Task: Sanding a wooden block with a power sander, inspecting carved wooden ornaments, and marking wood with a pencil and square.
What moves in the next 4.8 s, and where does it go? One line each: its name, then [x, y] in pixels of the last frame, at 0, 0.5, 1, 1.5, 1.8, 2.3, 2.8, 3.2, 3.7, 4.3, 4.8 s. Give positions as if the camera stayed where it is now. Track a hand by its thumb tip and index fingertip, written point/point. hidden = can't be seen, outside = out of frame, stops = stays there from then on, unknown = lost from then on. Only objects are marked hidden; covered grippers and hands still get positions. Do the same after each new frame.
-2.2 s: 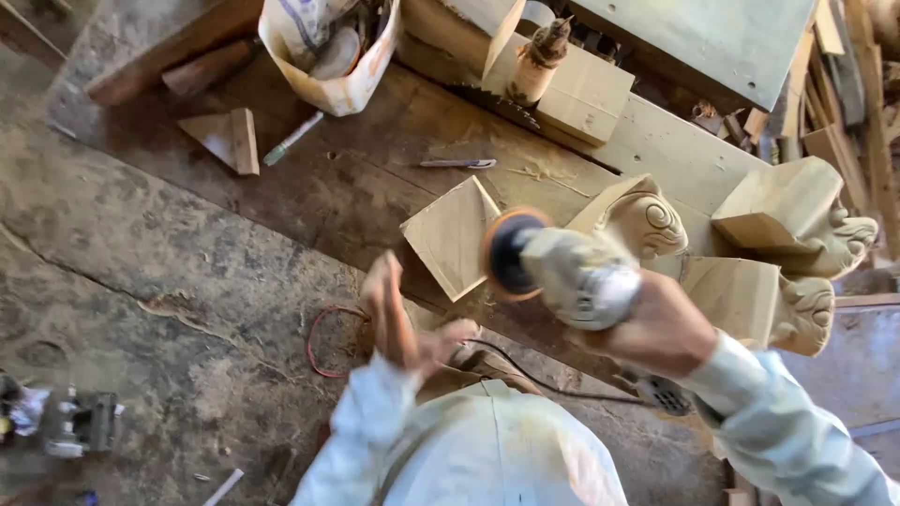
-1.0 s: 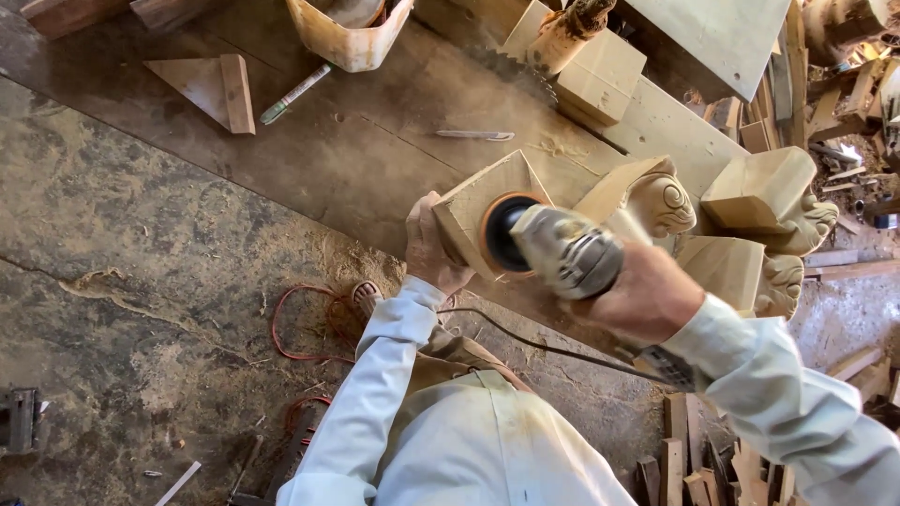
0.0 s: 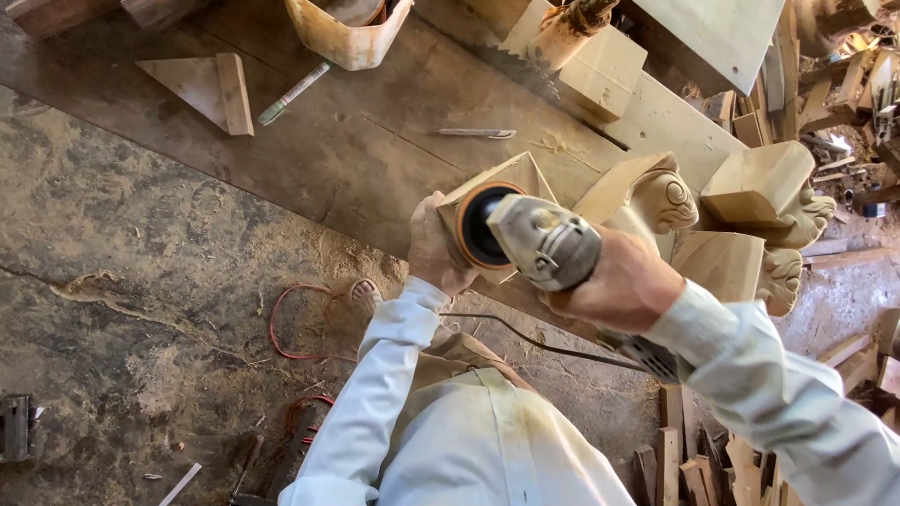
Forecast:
power sander with orange-rimmed disc: [544, 242] [610, 234] [601, 241] [605, 243] [603, 247] [578, 261] [552, 267] [544, 268] [533, 280] [545, 248] [571, 252]
left hand: [482, 247]/[437, 200] [478, 262]/[442, 190] [465, 252]/[445, 182] [462, 252]/[444, 180] [461, 252]/[444, 181] [463, 252]/[444, 181] [468, 257]/[446, 179] [467, 257]/[447, 178] [463, 258]/[448, 178] stops
right hand: [546, 296]/[545, 267] [599, 291]/[607, 265] [601, 292]/[597, 267] [608, 294]/[607, 275] [593, 304]/[599, 275] [573, 320]/[587, 289] [550, 322]/[566, 287] [544, 326]/[556, 288] [538, 331]/[557, 296] [540, 306]/[554, 275] [557, 304]/[566, 271]

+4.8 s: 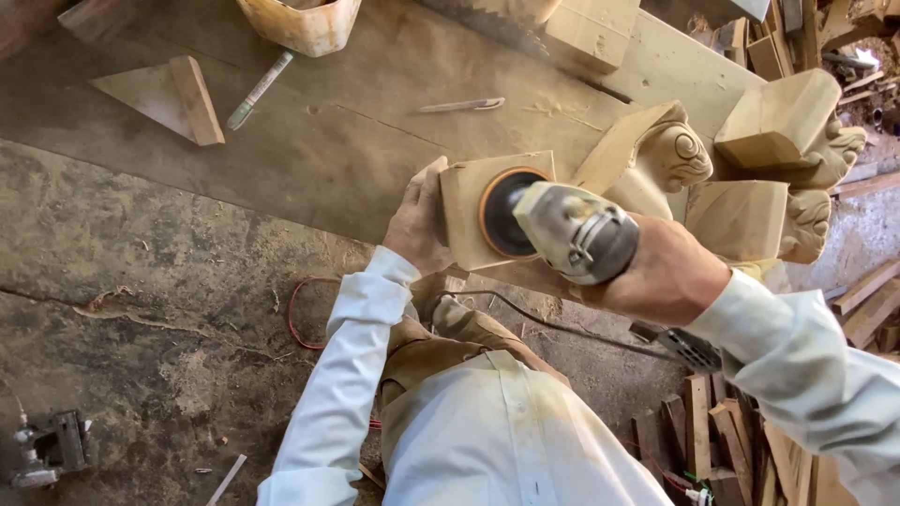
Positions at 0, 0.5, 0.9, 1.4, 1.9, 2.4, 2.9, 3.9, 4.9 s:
power sander with orange-rimmed disc: [575, 232] [694, 237] [585, 265] [577, 260] [585, 244] [560, 263] [577, 240] [578, 246] [529, 221]
left hand: [465, 242]/[443, 159] [418, 200]/[415, 143] [475, 240]/[415, 186] [472, 228]/[429, 179] [461, 232]/[429, 181] [468, 234]/[428, 181] [462, 235]/[429, 181] [461, 230]/[432, 181] [441, 215]/[426, 187]
right hand: [564, 291]/[572, 251] [659, 291]/[664, 243] [594, 326]/[602, 283] [579, 320]/[582, 283] [590, 301]/[598, 267] [566, 326]/[572, 284] [573, 305]/[584, 265] [566, 308]/[573, 271] [529, 282]/[537, 247]

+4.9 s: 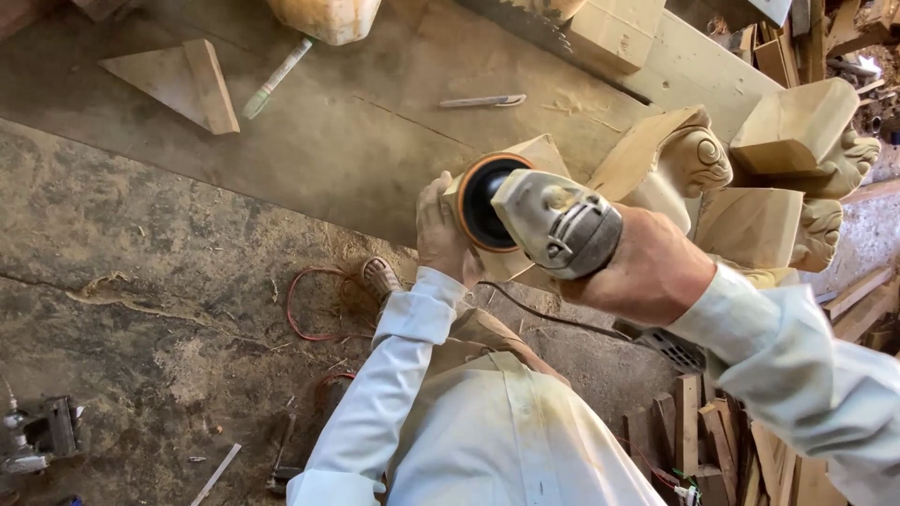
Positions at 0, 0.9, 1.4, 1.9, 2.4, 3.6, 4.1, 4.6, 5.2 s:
power sander with orange-rimmed disc: [557, 224] [612, 241] [591, 260] [601, 255] [596, 249] [608, 240] [619, 245] [614, 240] [630, 225]
left hand: [454, 211]/[441, 182] [487, 236]/[447, 180] [476, 226]/[447, 175] [467, 227]/[442, 176] [456, 211]/[445, 175] [475, 232]/[448, 172] [465, 223]/[447, 178] [478, 234]/[448, 173] [489, 232]/[450, 178]
right hand: [556, 286]/[562, 249] [616, 301]/[635, 288] [587, 324]/[587, 284] [599, 320]/[599, 281] [585, 314]/[595, 273] [604, 303]/[605, 263] [616, 307]/[625, 278] [599, 309]/[613, 272] [621, 291]/[625, 256]

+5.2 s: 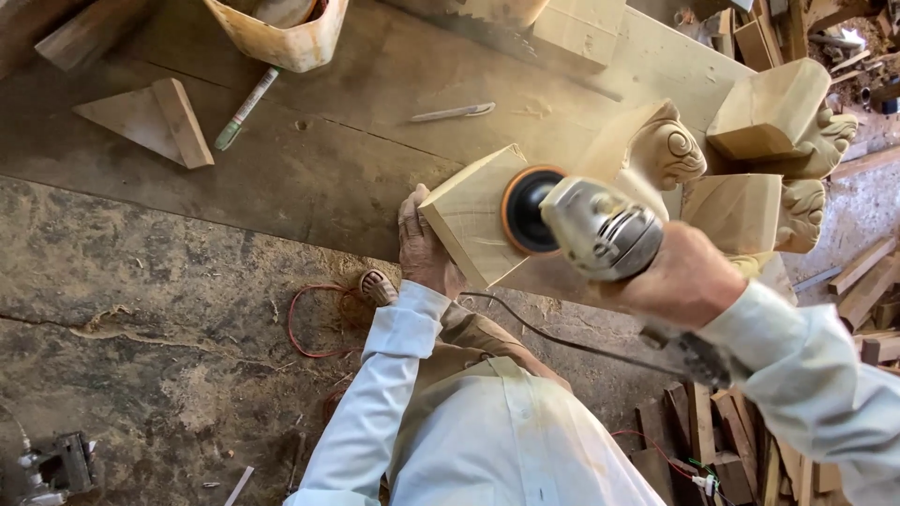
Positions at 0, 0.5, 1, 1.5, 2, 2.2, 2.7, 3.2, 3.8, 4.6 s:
power sander with orange-rimmed disc: [600, 228] [575, 259] [555, 246] [535, 240] [571, 265] [568, 261] [554, 272] [535, 221] [605, 250] [610, 238]
left hand: [470, 242]/[424, 193] [461, 241]/[425, 190] [455, 235]/[425, 191] [448, 224]/[423, 192] [459, 232]/[427, 188] [464, 242]/[425, 185] [467, 241]/[424, 189] [455, 228]/[430, 191] [465, 243]/[425, 194] [473, 248]/[428, 193]
right hand: [596, 295]/[599, 258] [577, 321]/[586, 282] [556, 306]/[567, 269] [522, 307]/[532, 263] [566, 326]/[574, 283] [567, 324]/[575, 279] [559, 330]/[566, 283] [523, 289]/[534, 249] [596, 307]/[612, 288] [595, 296]/[607, 278]

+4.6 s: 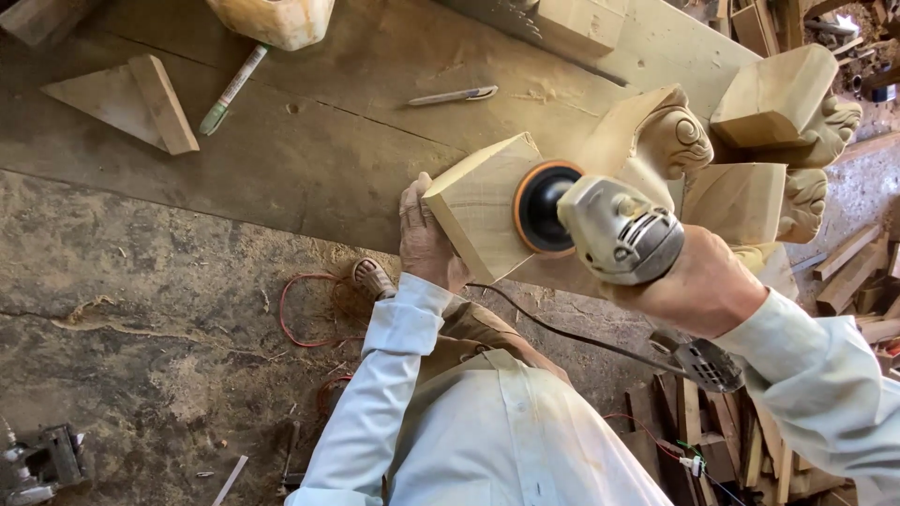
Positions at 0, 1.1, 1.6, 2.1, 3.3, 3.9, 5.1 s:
power sander with orange-rimmed disc: [620, 231] [595, 243] [607, 218] [557, 267] [549, 258] [622, 177] [553, 188]
left hand: [475, 239]/[429, 182] [465, 234]/[426, 178] [464, 231]/[424, 176] [450, 222]/[421, 187] [453, 214]/[435, 172] [461, 240]/[428, 179] [447, 244]/[439, 162]
right hand: [604, 291]/[616, 272] [582, 302]/[594, 260] [573, 278]/[595, 233] [562, 325]/[566, 281] [546, 319]/[562, 276] [597, 250]/[611, 221] [533, 266]/[552, 219]

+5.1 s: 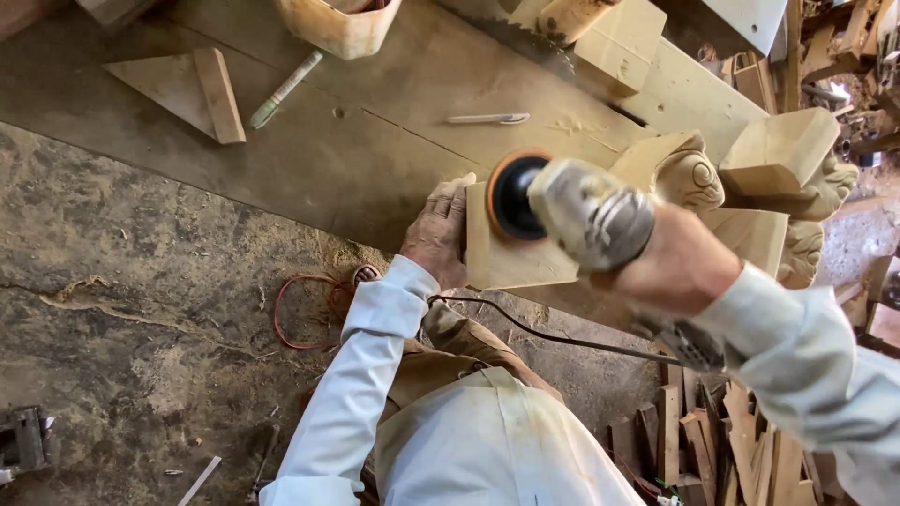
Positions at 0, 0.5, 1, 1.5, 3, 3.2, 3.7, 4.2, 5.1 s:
power sander with orange-rimmed disc: [591, 214] [566, 247] [574, 235] [564, 223] [583, 224] [577, 253] [577, 293] [633, 258] [582, 201]
left hand: [469, 258]/[473, 179] [467, 263]/[473, 180] [461, 249]/[473, 181] [482, 253]/[465, 181] [463, 262]/[471, 180] [471, 264]/[472, 177] [479, 265]/[473, 177] [488, 261]/[469, 178] [474, 256]/[468, 182]
right hand: [566, 284]/[585, 242] [544, 316]/[557, 271] [591, 274]/[584, 233] [556, 288]/[542, 221] [561, 282]/[567, 242] [562, 320]/[568, 269] [579, 353]/[582, 308] [615, 326]/[615, 284] [580, 268]/[578, 239]

